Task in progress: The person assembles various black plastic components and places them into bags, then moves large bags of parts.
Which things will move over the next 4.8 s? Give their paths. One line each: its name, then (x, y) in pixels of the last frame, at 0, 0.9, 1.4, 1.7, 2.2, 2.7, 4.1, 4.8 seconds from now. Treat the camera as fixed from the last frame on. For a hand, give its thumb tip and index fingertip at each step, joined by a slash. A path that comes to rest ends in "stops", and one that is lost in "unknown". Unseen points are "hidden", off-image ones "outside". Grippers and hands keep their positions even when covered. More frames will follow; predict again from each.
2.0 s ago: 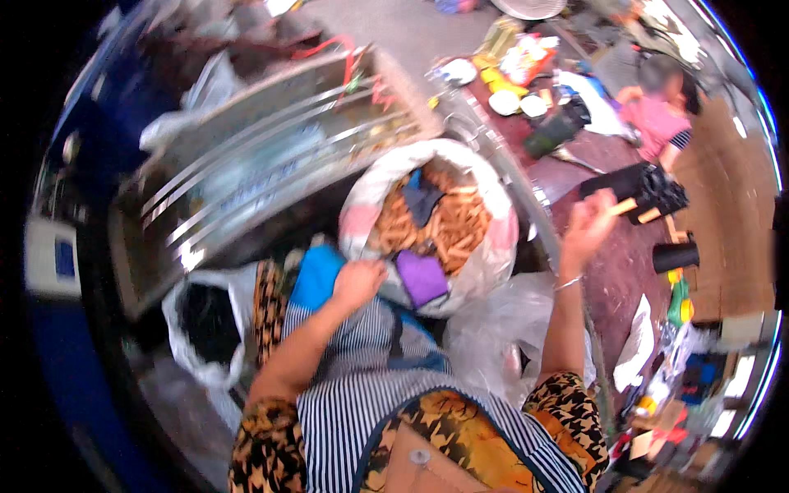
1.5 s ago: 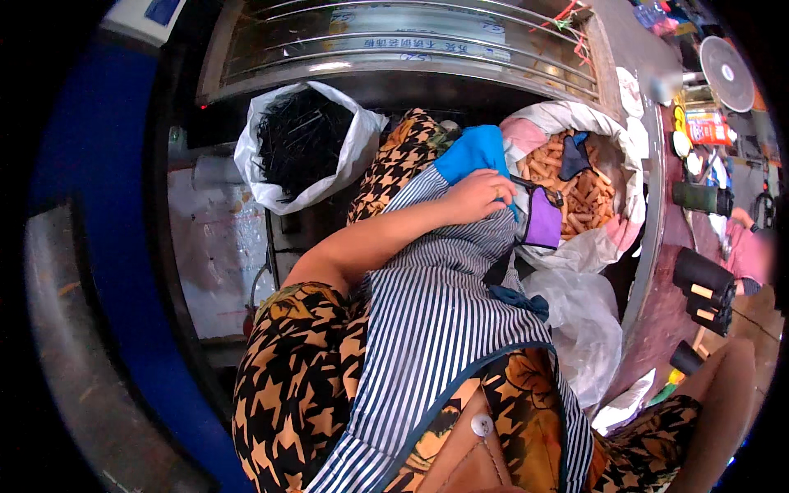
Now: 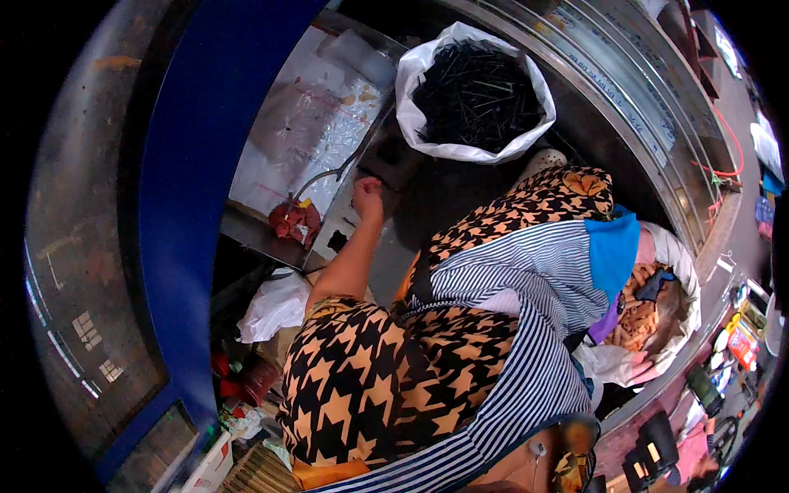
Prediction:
translucent plastic jug body: (360, 57) hidden hidden (372, 108) (374, 100) (551, 82) (474, 89) (453, 80)
left hand: (372, 181)/(374, 180) (365, 66)/(346, 56) (368, 83)/(346, 73) (336, 142)/(337, 144) (325, 138)/(334, 131) (517, 97)/(535, 93) (429, 104)/(439, 104) (435, 99)/(445, 96)
right hand: (607, 357)/(611, 348) (618, 355)/(623, 347) (618, 370)/(620, 367) (646, 330)/(649, 327) (631, 230)/(629, 213) (642, 235)/(643, 230) (627, 223)/(628, 220) (630, 224)/(630, 222)

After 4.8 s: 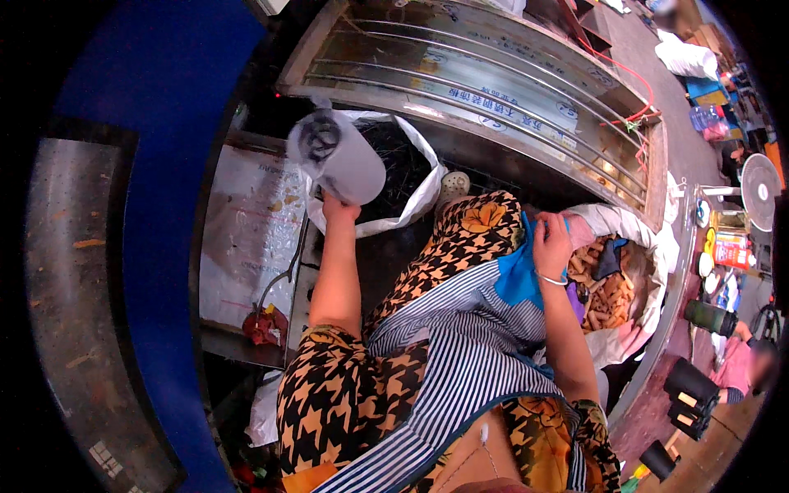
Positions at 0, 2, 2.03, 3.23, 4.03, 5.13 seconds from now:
small white woven sack: (397, 179) (397, 179) (397, 179) (374, 169) (377, 171) (384, 174)
translucent plastic jug body: (335, 157) (355, 164) stops
left hand: (327, 179)/(336, 172) (454, 186)/(449, 184) (455, 186)/(449, 184) (339, 219)/(343, 227) (364, 224)/(360, 227) (306, 197)/(323, 197)
right hand: (543, 220)/(543, 218) (553, 232)/(552, 227) (552, 231)/(551, 226) (542, 216)/(542, 212) (550, 204)/(551, 201) (494, 190)/(495, 187)

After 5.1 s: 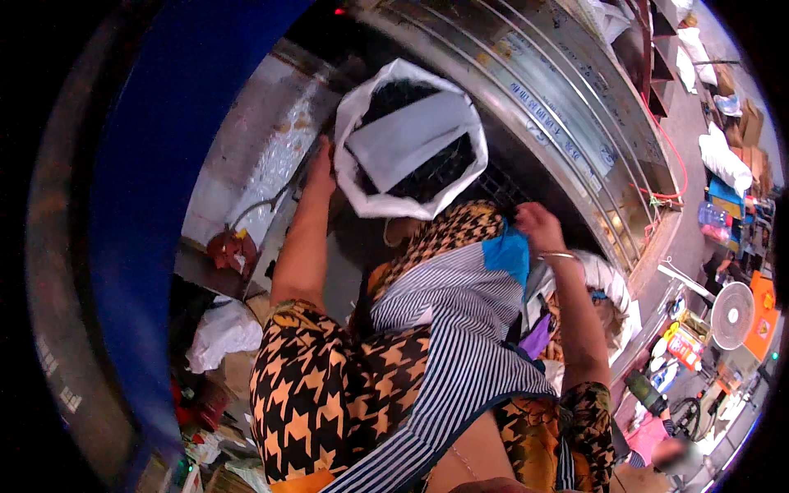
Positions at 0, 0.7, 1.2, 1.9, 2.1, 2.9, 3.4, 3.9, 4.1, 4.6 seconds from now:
small white woven sack: (411, 142) (404, 165) (370, 226) (373, 480) outside outside (299, 473) (293, 448) (297, 444) (295, 436)
translucent plastic jug body: (411, 139) (417, 155) (373, 264) outside outside outside outside (316, 463) (323, 458) (329, 448)
large white sack with green and orange print: hidden hidden (343, 435) (343, 435) (343, 435) (343, 435) (343, 435) (356, 426) (351, 418) (351, 449)
left hand: (320, 139)/(337, 144) (320, 160)/(315, 166) (279, 357)/(278, 336) outside outside outside (344, 485)/(341, 477) (346, 414)/(352, 412) (344, 391)/(347, 385) (396, 459)/(405, 460)
right hand: (520, 209)/(519, 205) (476, 164)/(484, 175) (445, 114)/(458, 120) (228, 386)/(249, 347) (206, 488)/(217, 463) outside/(246, 491) (247, 477)/(247, 468) (254, 473)/(253, 465) (257, 473)/(255, 464) (254, 465)/(254, 459)

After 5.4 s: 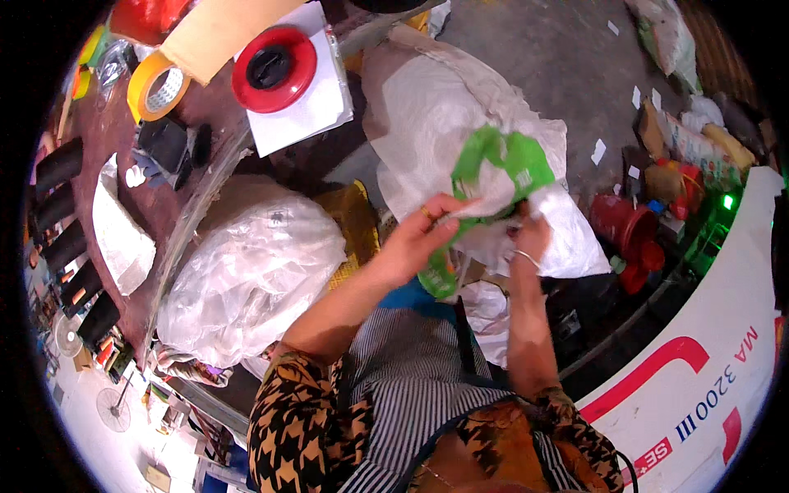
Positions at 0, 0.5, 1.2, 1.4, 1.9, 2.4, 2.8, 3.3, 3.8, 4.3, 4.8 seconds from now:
small white woven sack: (557, 237) (485, 191) (487, 184) (524, 167) (495, 141) (448, 134) (440, 135) (470, 129) (454, 94) (475, 109) (468, 137)
large white sack with green and orange print: (456, 148) (465, 114) (493, 109) (525, 93) (524, 92) (462, 221) (484, 219) (525, 211) (609, 192) (557, 193) (545, 178)
left hand: (443, 214)/(451, 202) (423, 182)/(405, 156) (415, 164)/(400, 148) (393, 138)/(380, 116) (412, 151)/(394, 125) (353, 133)/(346, 124) (353, 131)/(346, 125) (392, 117)/(383, 103) (357, 120)/(344, 113) (423, 172)/(416, 169) (407, 192)/(402, 198)
right hand: (522, 211)/(518, 213) (421, 139)/(426, 152) (559, 200)/(553, 207) (586, 183)/(577, 180) (434, 133)/(443, 123) (497, 186)/(504, 187) (534, 201)/(533, 199) (580, 177)/(576, 176) (661, 170)/(666, 173) (548, 92)/(547, 102) (543, 106)/(547, 111)

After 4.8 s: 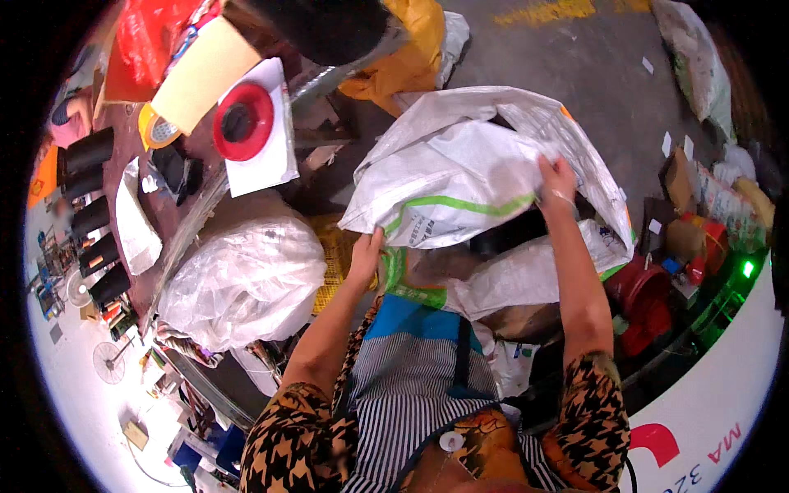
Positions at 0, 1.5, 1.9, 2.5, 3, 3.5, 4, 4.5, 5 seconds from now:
small white woven sack: (446, 185) (614, 230) (667, 282) (687, 356) (603, 433) (517, 365) hidden outside (322, 461)
large white sack with green and orange print: (512, 240) (394, 247) (325, 416) (325, 416) (325, 416) (325, 416) hidden hidden hidden
left hand: (379, 236)/(378, 239) (379, 197)/(368, 183) (516, 298)/(507, 228) (579, 260)/(562, 187) (575, 450)/(629, 457) (479, 475)/outside (233, 379)/(241, 279) (287, 456)/(274, 413) (323, 487)/(285, 462)
right hand: (536, 154)/(541, 159) (707, 286)/(713, 274) (725, 379)/(727, 365) (690, 449)/(698, 428) (670, 435)/(667, 426) (656, 428)/(677, 413) unknown

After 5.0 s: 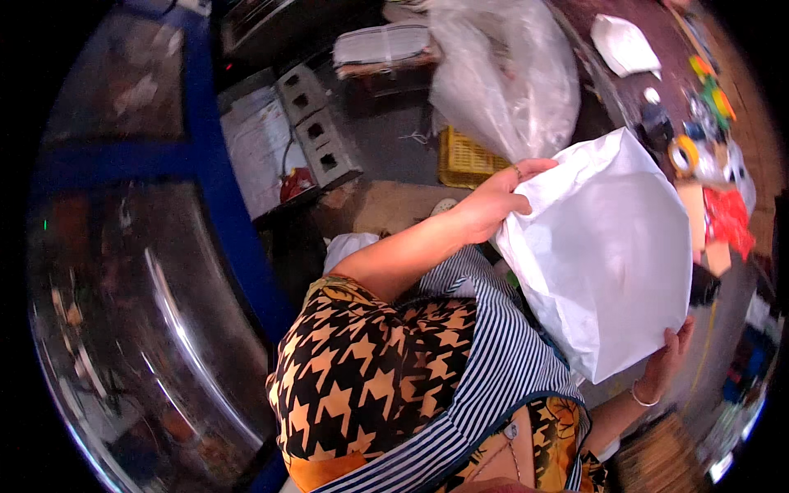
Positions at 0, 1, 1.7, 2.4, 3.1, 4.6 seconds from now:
small white woven sack: (598, 253) (368, 54) (285, 59) (316, 81) (301, 10) (277, 76)
left hand: (528, 212)/(552, 168) (274, 95)/(272, 70) (228, 77)/(213, 79) (260, 120)/(259, 92) (264, 32)/(252, 15) (388, 175)/(385, 193)
right hand: (673, 328)/(680, 312) (521, 2)/outside outside outside outside (240, 31)/(242, 28)

